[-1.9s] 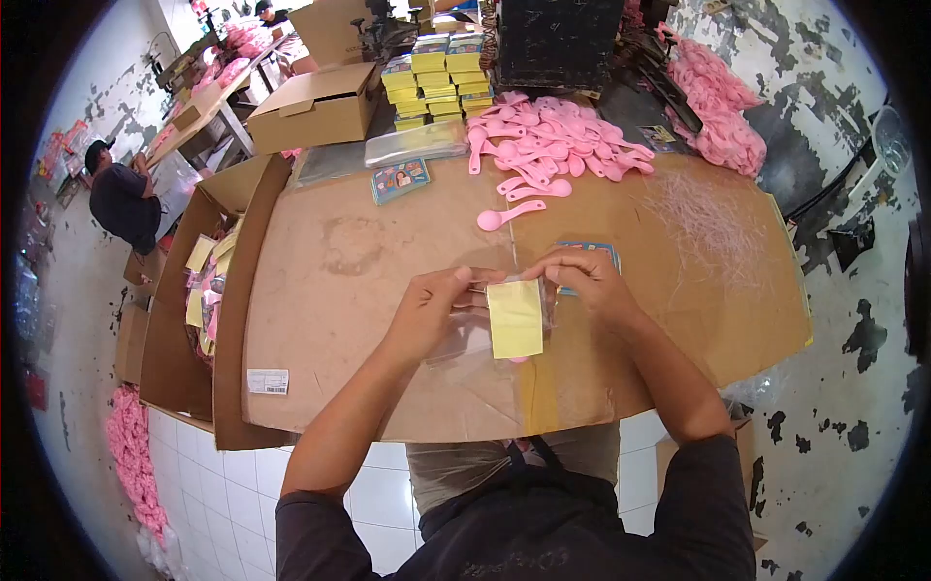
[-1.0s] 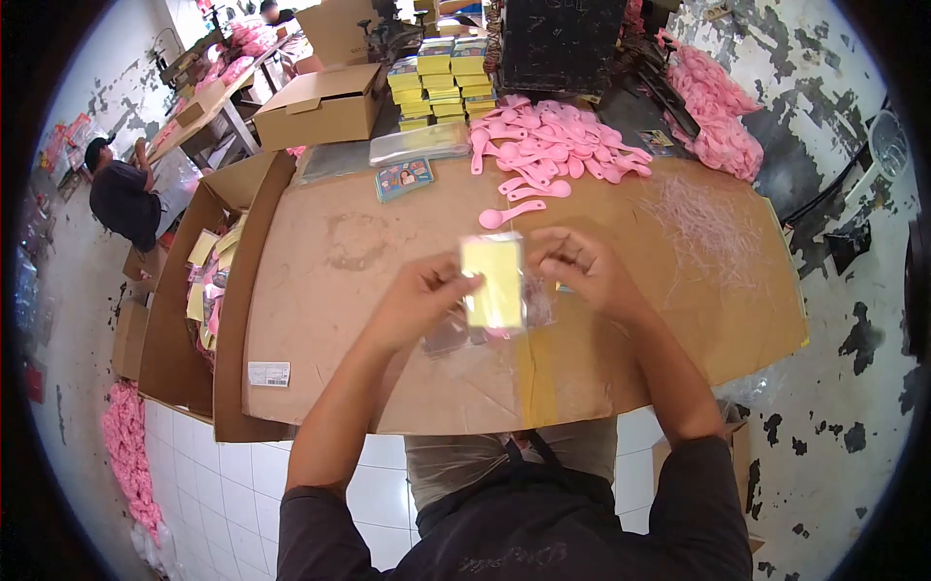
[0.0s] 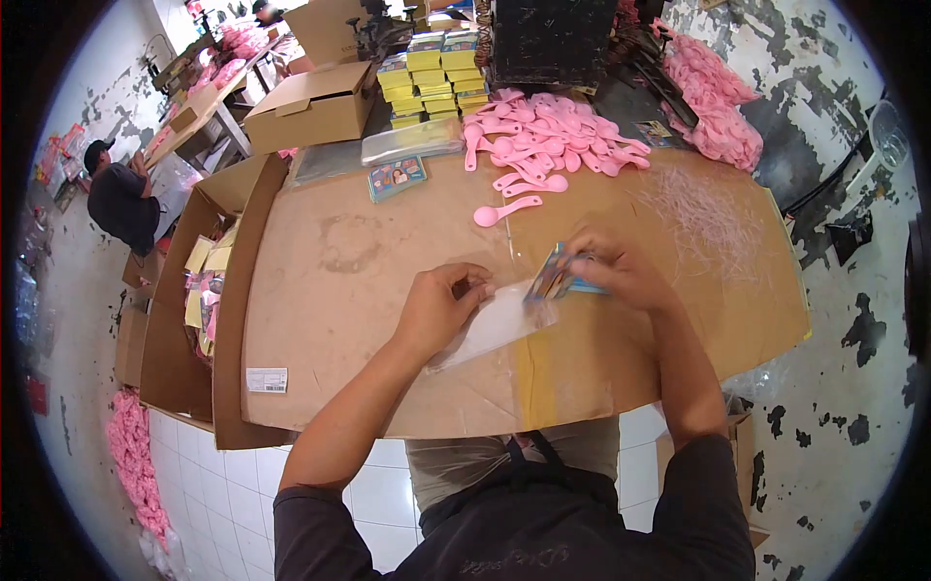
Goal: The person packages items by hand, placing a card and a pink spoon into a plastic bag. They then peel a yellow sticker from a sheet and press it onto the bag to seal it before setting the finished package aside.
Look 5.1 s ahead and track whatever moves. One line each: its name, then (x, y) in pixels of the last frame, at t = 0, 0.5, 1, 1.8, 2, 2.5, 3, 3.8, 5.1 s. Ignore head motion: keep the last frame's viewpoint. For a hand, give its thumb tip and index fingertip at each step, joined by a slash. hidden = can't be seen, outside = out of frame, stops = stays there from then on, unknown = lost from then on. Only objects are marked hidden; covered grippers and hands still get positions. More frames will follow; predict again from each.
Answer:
blue picture card with yellow back: (548, 276) (534, 261) (524, 291) (482, 318) (481, 297) (459, 322) (464, 311) (463, 356) (470, 352)
clear plastic bag: (492, 320) (478, 302) (493, 317) (486, 322) (489, 306) (474, 309) (475, 305) (486, 331) (481, 336)
pink plastic spoon: (505, 211) (505, 211) (505, 211) (505, 211) (505, 211) (502, 207) (534, 246) (489, 326) hidden
left hand: (486, 295)/(482, 278) (475, 273)/(483, 274) (496, 294)/(503, 295) (490, 284)/(494, 274) (498, 292)/(501, 269) (477, 281)/(482, 261) (485, 283)/(488, 261) (494, 307)/(510, 290) (486, 308)/(479, 258)
right hand: (573, 272)/(567, 262) (551, 253)/(545, 237) (543, 271)/(532, 253) (517, 298)/(509, 281) (515, 283)/(507, 268) (524, 212)/(511, 198) (556, 238)/(548, 235) (532, 257)/(485, 246) (495, 275)/(494, 258)

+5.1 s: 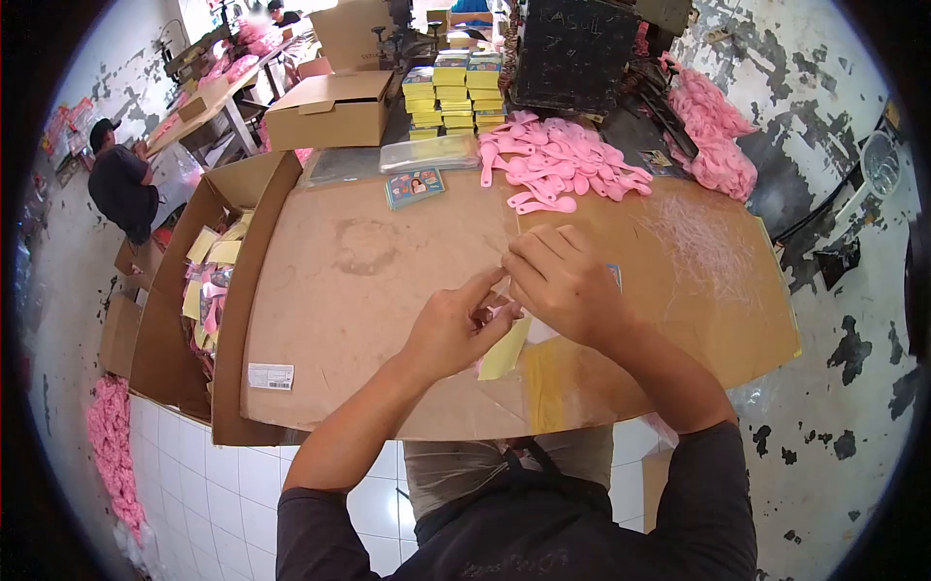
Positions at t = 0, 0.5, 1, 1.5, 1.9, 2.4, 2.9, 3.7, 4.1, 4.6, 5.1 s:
blue picture card with yellow back: (505, 347) (507, 329) (506, 316) (516, 312) (525, 323) (525, 324) (521, 302) hidden hidden hidden hidden
clear plastic bag: (505, 337) (508, 315) (507, 305) (515, 305) (525, 319) (525, 321) (521, 299) hidden hidden hidden hidden
blue picture card with yellow back: (591, 286) (591, 286) (591, 286) (591, 286) (591, 286) (591, 286) (591, 286) (591, 286) (600, 276) (602, 270) (579, 301)
clear plastic bag: (538, 321) (538, 321) (538, 321) (538, 321) (538, 321) (538, 321) (538, 321) (538, 321) (512, 327) (510, 321) (501, 329)
left hand: (506, 313)/(502, 266) (505, 292)/(511, 257) (495, 275)/(500, 256) (497, 274)/(503, 260) (503, 286)/(510, 277) (504, 292)/(513, 281) (509, 287)/(514, 270) (503, 306)/(501, 277) (505, 315)/(502, 295) (497, 302)/(493, 290) (488, 294)/(500, 286)
right hand: (521, 281)/(522, 265) (708, 234)/(705, 229) (693, 237)/(695, 211) (530, 284)/(516, 266) (544, 278)/(534, 271) (546, 283)/(535, 280) (545, 295)/(529, 276) (594, 286)/(592, 261) (595, 272)/(589, 255) (592, 260)/(591, 251) (561, 288)/(552, 284)

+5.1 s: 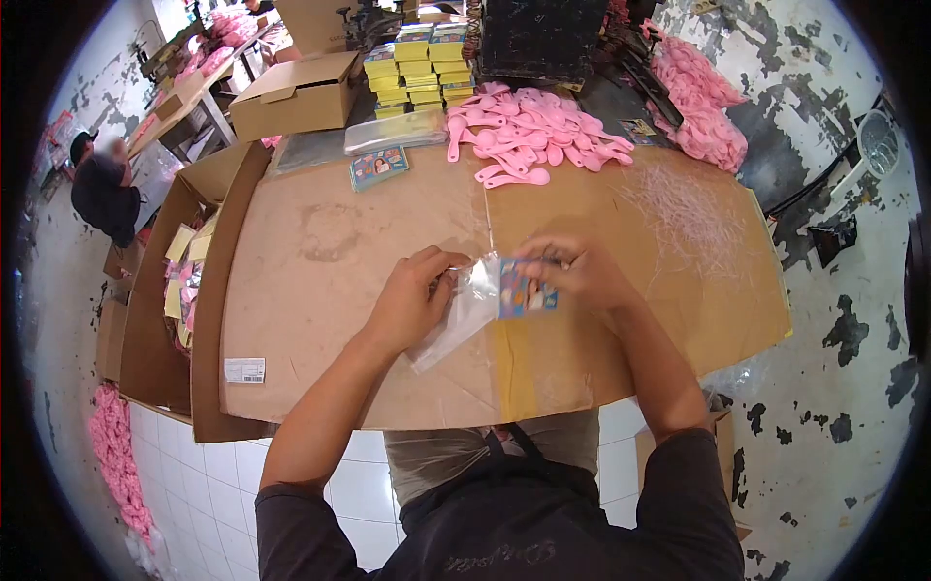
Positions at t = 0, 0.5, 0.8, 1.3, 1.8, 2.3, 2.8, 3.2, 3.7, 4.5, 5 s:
blue picture card with yellow back: (528, 286) (503, 306) (515, 275) (513, 259) (520, 252) (533, 237) (502, 289) (469, 294) (458, 291) (454, 282) (460, 258)
clear plastic bag: (460, 314) (446, 307) (450, 310) (460, 316) (466, 317) (469, 308) (463, 319) (457, 312) (456, 292) (450, 294) (456, 279)
pink plastic spoon: hidden hidden hidden hidden hidden hidden hidden hidden hidden (484, 207) (502, 213)
left hand: (450, 275)/(463, 267) (441, 259)/(444, 253) (454, 265)/(452, 249) (471, 283)/(465, 243) (473, 288)/(461, 232) (473, 286)/(461, 228) (477, 300)/(470, 236) (470, 283)/(462, 232) (459, 266)/(465, 251) (448, 253)/(446, 231) (465, 268)/(470, 258)
right hand: (525, 268)/(516, 263) (510, 296)/(496, 288) (523, 267)/(507, 250) (522, 249)/(514, 229) (532, 242)/(528, 225) (543, 225)/(540, 211) (509, 279)/(494, 261) (492, 288)/(483, 265) (532, 139)/(537, 111) (474, 233)/(476, 238) (482, 240)/(484, 232)

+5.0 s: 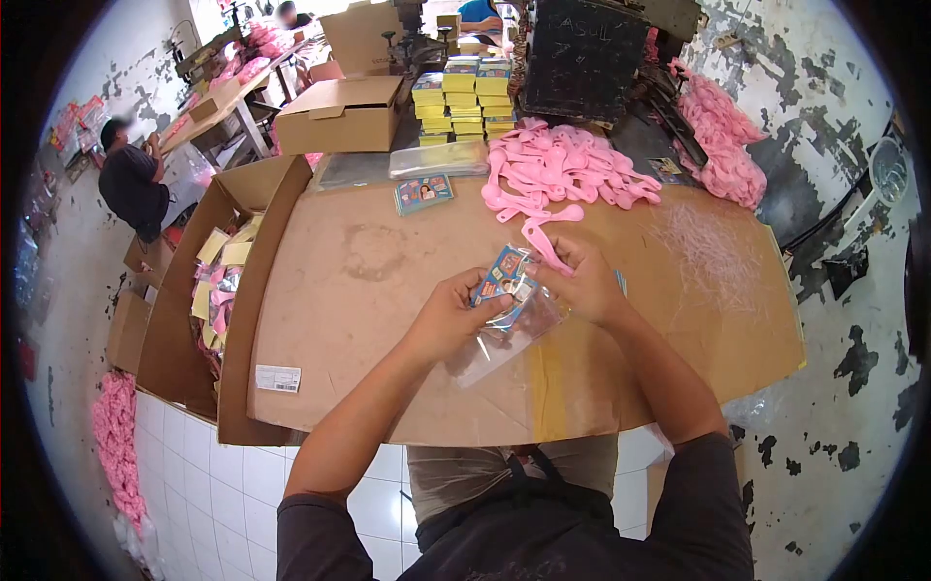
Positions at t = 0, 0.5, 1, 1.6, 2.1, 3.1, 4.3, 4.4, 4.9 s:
blue picture card with yellow back: (506, 286) (508, 291) (508, 305) (502, 324) (504, 322) (487, 348) (511, 349) (505, 340) (494, 303)
clear plastic bag: (503, 305) (502, 311) (502, 320) (499, 322) (501, 326) (485, 339) (511, 344) (507, 331) (494, 296)
pink plastic spoon: (547, 247) (552, 246) (546, 251) (547, 236) (532, 243) (482, 345) hidden hidden hidden
left hand: (511, 296)/(514, 287) (513, 300)/(518, 284) (514, 302)/(521, 283) (510, 300)/(515, 294) (515, 299)/(522, 287) (497, 292)/(510, 285) (519, 314)/(518, 267) (514, 304)/(516, 264) (478, 262)/(482, 240)
right hand: (528, 271)/(529, 263) (529, 265)/(528, 258) (533, 278)/(529, 274) (549, 225)/(534, 217) (531, 237)/(526, 187) (518, 306)/(506, 295) (534, 267)/(537, 254) (562, 233)/(567, 227) (736, 249)/(733, 219)

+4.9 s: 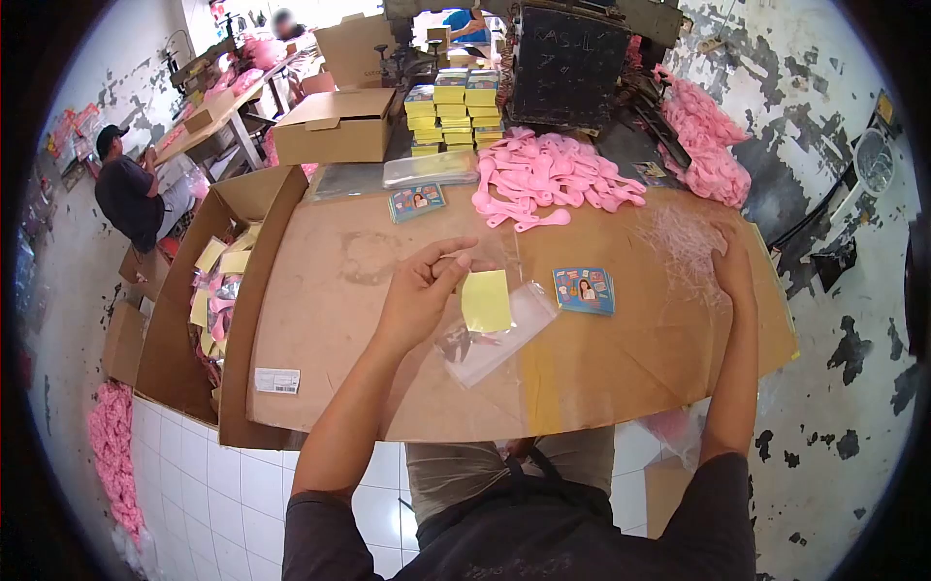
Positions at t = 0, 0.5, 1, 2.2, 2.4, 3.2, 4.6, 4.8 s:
blue picture card with yellow back: (486, 301) (495, 307) (510, 309) (510, 308) (507, 297) hidden hidden hidden
clear plastic bag: (486, 293) (495, 294) (510, 309) (510, 308) (507, 298) hidden hidden hidden
blue picture card with yellow back: (583, 289) (583, 289) (583, 289) (583, 289) (583, 289) (584, 286) (516, 331) (520, 322)
clear plastic bag: (502, 338) (502, 338) (502, 338) (502, 338) (502, 338) (502, 338) (488, 319) (485, 313)
left hand: (470, 262)/(473, 242) (479, 269)/(484, 253) (489, 281)/(495, 272) (485, 289)/(493, 275) (483, 273)/(485, 251) (502, 305)/(494, 286) (489, 291)/(492, 286) (467, 269)/(471, 267)
right hand: (720, 246)/(716, 217) (526, 296)/(515, 263) (525, 280)/(517, 269) (527, 298)/(515, 273) (524, 300)/(510, 276) (593, 284)/(592, 268) (535, 328)/(530, 316) (535, 327)/(528, 313)

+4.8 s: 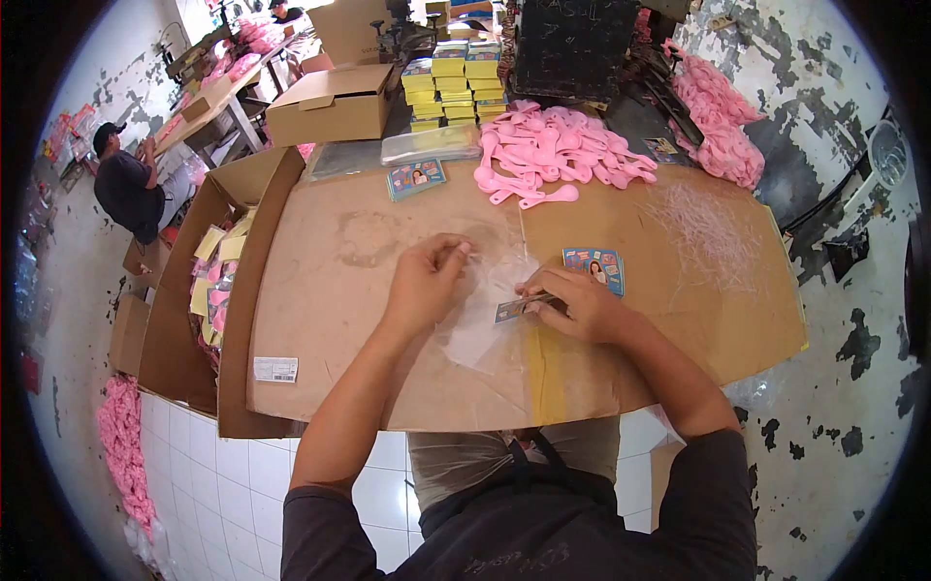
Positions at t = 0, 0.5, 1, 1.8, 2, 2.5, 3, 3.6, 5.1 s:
blue picture card with yellow back: (524, 306) (534, 225) (537, 229) (527, 269) (522, 273) (513, 277) (475, 299) (483, 296) hidden
pink plastic spoon: (551, 198) (551, 198) (551, 198) (551, 198) (551, 198) (551, 198) (546, 198) (525, 220) (531, 286)
left hand: (467, 249)/(472, 247) (490, 267)/(498, 274) (499, 273)/(506, 284) (499, 282)/(502, 286) (499, 281)/(503, 286) (499, 283)/(502, 282) (481, 254)/(488, 261) (490, 265)/(493, 259) (495, 277)/(503, 238)
right hand: (540, 311)/(532, 296) (548, 232)/(537, 207) (551, 224)/(544, 203) (545, 253)/(532, 241) (540, 253)/(527, 243) (522, 259)/(511, 236) (557, 204)/(551, 189) (531, 217)/(526, 193) (542, 255)/(535, 244)

